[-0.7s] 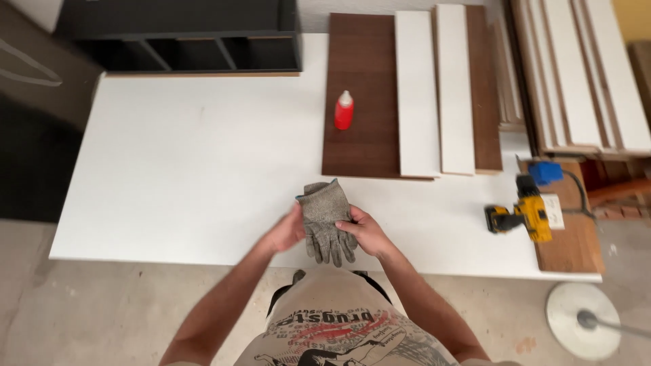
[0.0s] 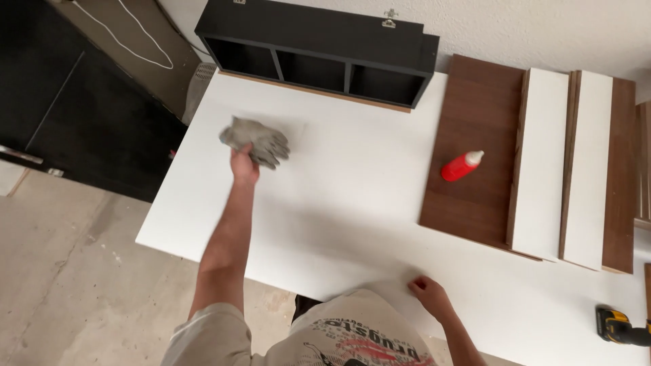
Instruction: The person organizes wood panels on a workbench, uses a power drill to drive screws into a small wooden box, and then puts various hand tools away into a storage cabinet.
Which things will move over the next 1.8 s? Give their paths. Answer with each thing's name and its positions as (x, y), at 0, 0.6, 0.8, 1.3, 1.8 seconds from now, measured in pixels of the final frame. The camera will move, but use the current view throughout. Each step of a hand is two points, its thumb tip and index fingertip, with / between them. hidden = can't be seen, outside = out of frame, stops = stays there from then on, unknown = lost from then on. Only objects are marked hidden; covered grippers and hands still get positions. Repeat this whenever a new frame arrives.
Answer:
pair of gray work gloves: (255, 140) (237, 115) stops
red glue bottle with white cap: (461, 167) (461, 167) (463, 166) (332, 252) (159, 345)
left hand: (251, 146)/(242, 135) (300, 212)/(301, 214) (339, 247)/(339, 252) (343, 275)/(329, 247) (166, 363)/(159, 348)
right hand: (410, 284)/(413, 291) (429, 216)/(445, 213) (449, 169)/(478, 165) (333, 262)/(330, 244) (118, 331)/(120, 333)

